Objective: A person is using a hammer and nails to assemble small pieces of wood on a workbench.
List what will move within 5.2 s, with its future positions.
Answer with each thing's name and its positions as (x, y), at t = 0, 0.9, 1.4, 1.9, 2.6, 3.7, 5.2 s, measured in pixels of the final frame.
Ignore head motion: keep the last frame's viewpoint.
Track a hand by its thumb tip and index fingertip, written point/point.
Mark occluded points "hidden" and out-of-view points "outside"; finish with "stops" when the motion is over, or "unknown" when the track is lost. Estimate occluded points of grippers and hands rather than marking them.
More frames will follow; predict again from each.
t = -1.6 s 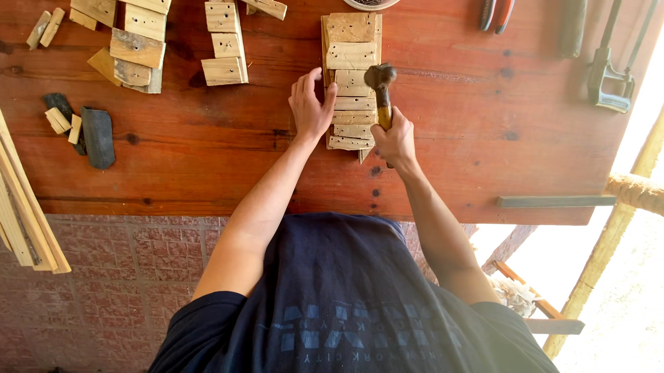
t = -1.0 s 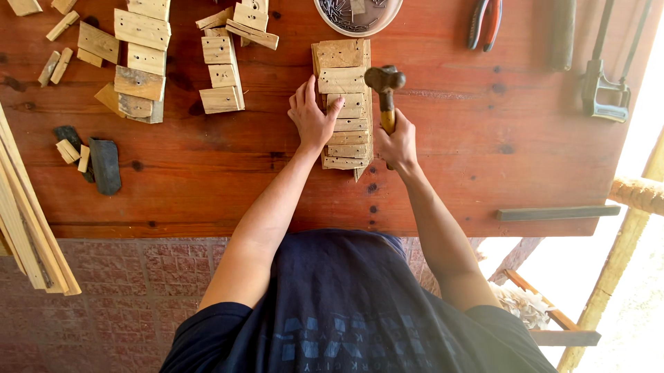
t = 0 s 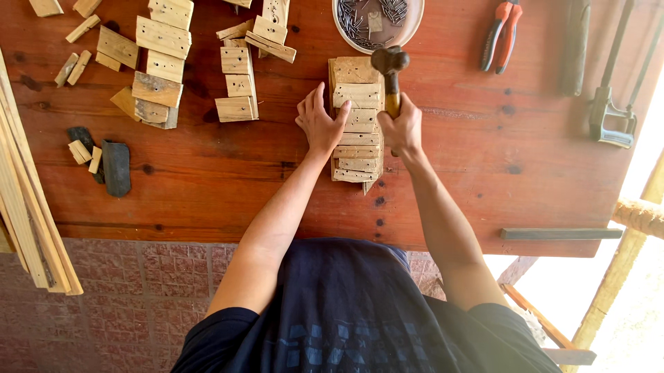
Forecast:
ball-peen hammer with yellow handle: (391, 88) (396, 91) (459, 22) (449, 37) stops
dark metal bar: (561, 234) (561, 234) (561, 234) (561, 234) (561, 234) (561, 234) (541, 230)
left hand: (350, 105)/(324, 84) (351, 98)/(330, 79) (399, 137)/(396, 112) (318, 152)/(303, 144) (303, 183)/(302, 167) (476, 248)/(473, 240) (539, 243)/(550, 232)
right hand: (385, 116)/(386, 112) (389, 114)/(385, 105) (448, 49)/(465, 35) (418, 87)/(430, 72) (354, 181)/(361, 164) (490, 313)/(493, 300) (614, 246)/(621, 233)

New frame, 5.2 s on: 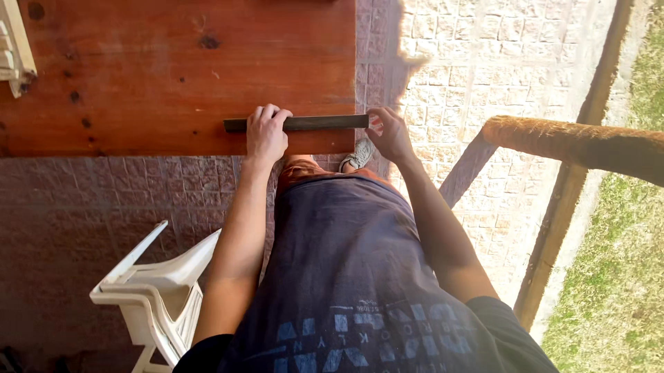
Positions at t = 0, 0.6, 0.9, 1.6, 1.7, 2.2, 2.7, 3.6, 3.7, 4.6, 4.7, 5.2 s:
hacksaw: outside outside outside outside outside outside (417, 10) (399, 123) (402, 120) (395, 123) (396, 121) (389, 115)
left hand: (279, 133)/(287, 119) (304, 124)/(307, 112) (350, 97)/(338, 98) (342, 91)/(333, 96) (341, 91)/(333, 99) (343, 95)/(334, 103) (344, 96)/(335, 103) (356, 136)/(358, 109) (356, 130)/(355, 108) (361, 129)/(358, 112) stops
right hand: (366, 131)/(366, 112) (363, 133)/(363, 114) (368, 126)/(370, 107) outside outside outside (414, 93)/(414, 106) (375, 187)/(369, 203) (379, 186)/(374, 203) (382, 184)/(381, 201) (380, 185)/(382, 202) (374, 177)/(372, 194)

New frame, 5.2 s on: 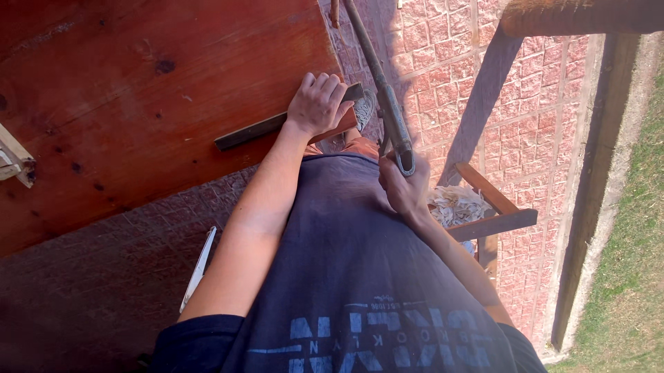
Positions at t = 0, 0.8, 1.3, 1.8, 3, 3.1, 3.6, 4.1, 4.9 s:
hacksaw: (379, 83) (369, 61) (363, 42) (362, 39) (368, 73) (359, 40) (360, 52) (382, 91) (354, 38)
right hand: (382, 162)/(385, 181) (376, 137)/(378, 152) (369, 119)/(371, 130) (369, 114)/(369, 130) (371, 144)/(375, 163) (366, 116)/(368, 131) (368, 135)/(373, 153) (387, 168)/(392, 191) (361, 115)/(366, 132)

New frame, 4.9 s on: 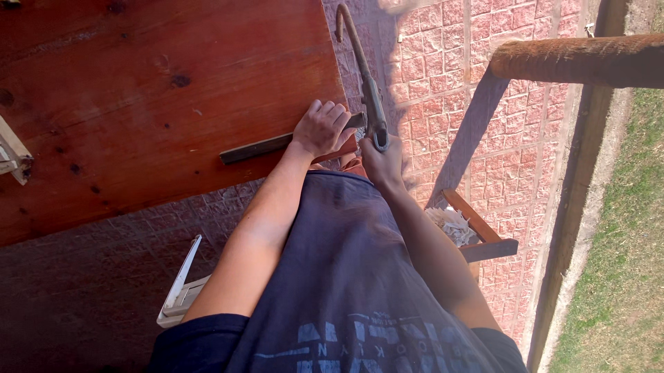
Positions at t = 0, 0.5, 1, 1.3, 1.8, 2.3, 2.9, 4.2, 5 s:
hacksaw: (366, 79) (382, 103) (390, 125) (369, 71) (376, 91) (389, 117) (396, 122) (386, 102) (382, 123)
right hand: (364, 144)/(368, 160) (377, 171)/(380, 189) (386, 196)/(389, 214) (367, 131)/(369, 145) (370, 150)/(374, 166) (386, 180)/(402, 191) (393, 191)/(406, 203) (378, 157)/(393, 167) (379, 192)/(380, 207)

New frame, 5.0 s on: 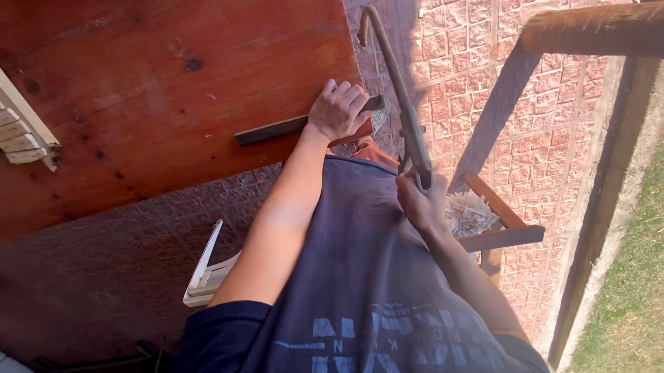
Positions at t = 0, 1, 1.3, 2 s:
hacksaw: (402, 102) (389, 48) (415, 107) (393, 51)
right hand: (398, 175)/(399, 191) (386, 115)/(390, 133) (408, 181)/(413, 198) (388, 121)/(389, 137)

